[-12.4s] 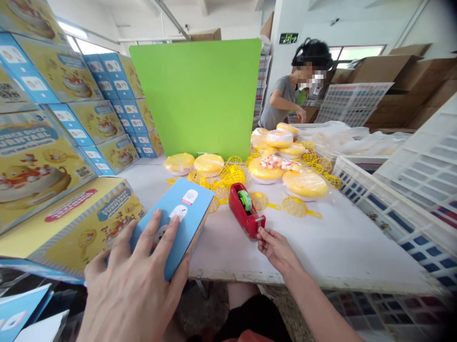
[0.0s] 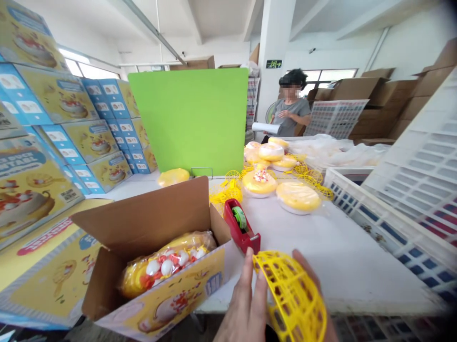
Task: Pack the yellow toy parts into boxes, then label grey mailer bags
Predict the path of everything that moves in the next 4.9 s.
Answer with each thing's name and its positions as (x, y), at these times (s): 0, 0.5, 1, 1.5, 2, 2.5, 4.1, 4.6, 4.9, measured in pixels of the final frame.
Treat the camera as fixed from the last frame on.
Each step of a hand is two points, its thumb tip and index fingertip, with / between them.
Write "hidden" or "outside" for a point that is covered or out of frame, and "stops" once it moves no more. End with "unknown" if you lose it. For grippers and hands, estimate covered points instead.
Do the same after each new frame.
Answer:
blue and yellow toy box: (161, 261) (161, 261) (161, 261) (169, 276) (171, 272) (171, 272) (175, 265) (177, 274) (180, 272)
bagged round yellow toy base: (161, 269) (161, 269) (161, 269) (157, 265) (154, 262) (161, 264) (155, 274) hidden hidden
bag of red, white and yellow pieces: (174, 263) (174, 263) (174, 263) (176, 241) (150, 268) (150, 268) (150, 268) hidden hidden
yellow mesh scoop: (294, 296) (257, 312) (285, 306) (214, 209) (203, 210) (193, 221) (205, 238) hidden hidden
yellow mesh scoop: (284, 296) (246, 313) (280, 305) (213, 211) (203, 211) (193, 222) (204, 241) hidden hidden
left hand: (266, 316)/(257, 268) (244, 341)/(238, 271) outside/(232, 271) (160, 241)/(169, 239) (170, 228)/(178, 232) (175, 231)/(177, 227) (126, 260)/(119, 230) (111, 267)/(139, 252) (166, 289)/(161, 239)

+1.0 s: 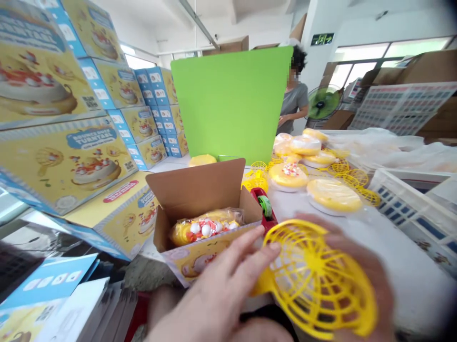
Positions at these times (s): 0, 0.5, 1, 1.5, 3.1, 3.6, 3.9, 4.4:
blue and yellow toy box: (207, 223) (210, 236) (208, 235) (208, 235) (210, 231) (213, 237) stops
bag of red, white and yellow pieces: (213, 227) (217, 210) (203, 222) (203, 222) (203, 222) hidden hidden hidden
yellow mesh scoop: (320, 277) (254, 186) (240, 188) (227, 197) (235, 215) hidden hidden hidden
yellow mesh scoop: (314, 276) (253, 188) (239, 189) (227, 198) (234, 217) hidden hidden hidden
left hand: (263, 296)/(267, 240) (201, 209)/(207, 209) (207, 201)/(212, 206) (211, 204)/(211, 202) (174, 219)/(168, 196) (168, 219)/(184, 214) (208, 244)/(200, 208) (201, 239)/(200, 210)
right hand: (322, 292)/(322, 245) (239, 216)/(228, 172) (228, 211)/(215, 179) (214, 219)/(213, 187) (244, 201)/(238, 187) (254, 197)/(242, 198) (238, 226)/(221, 199) (238, 229)/(226, 206)

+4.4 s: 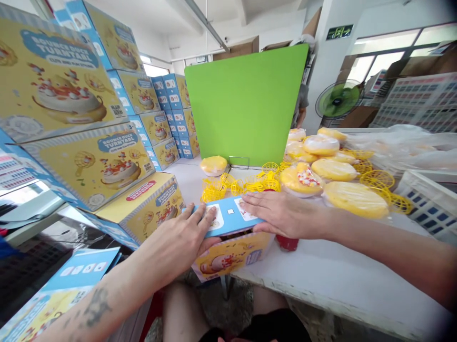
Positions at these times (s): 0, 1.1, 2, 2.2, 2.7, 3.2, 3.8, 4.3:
blue and yellow toy box: (230, 237) (227, 229) (229, 221) (234, 219) (233, 220) (233, 217) stops
left hand: (217, 239)/(215, 210) (204, 244)/(217, 221) (242, 228)/(247, 213) (238, 226)/(245, 212) (241, 228)/(247, 211) (239, 230)/(248, 212) (240, 229)/(249, 217) (246, 234)/(253, 221)
right hand: (253, 230)/(240, 208) (261, 222)/(242, 204) (276, 227)/(265, 211) (302, 225)/(301, 222) (295, 224)/(294, 228) (291, 240)/(294, 245) (274, 238)/(274, 248) (255, 216)/(257, 231)

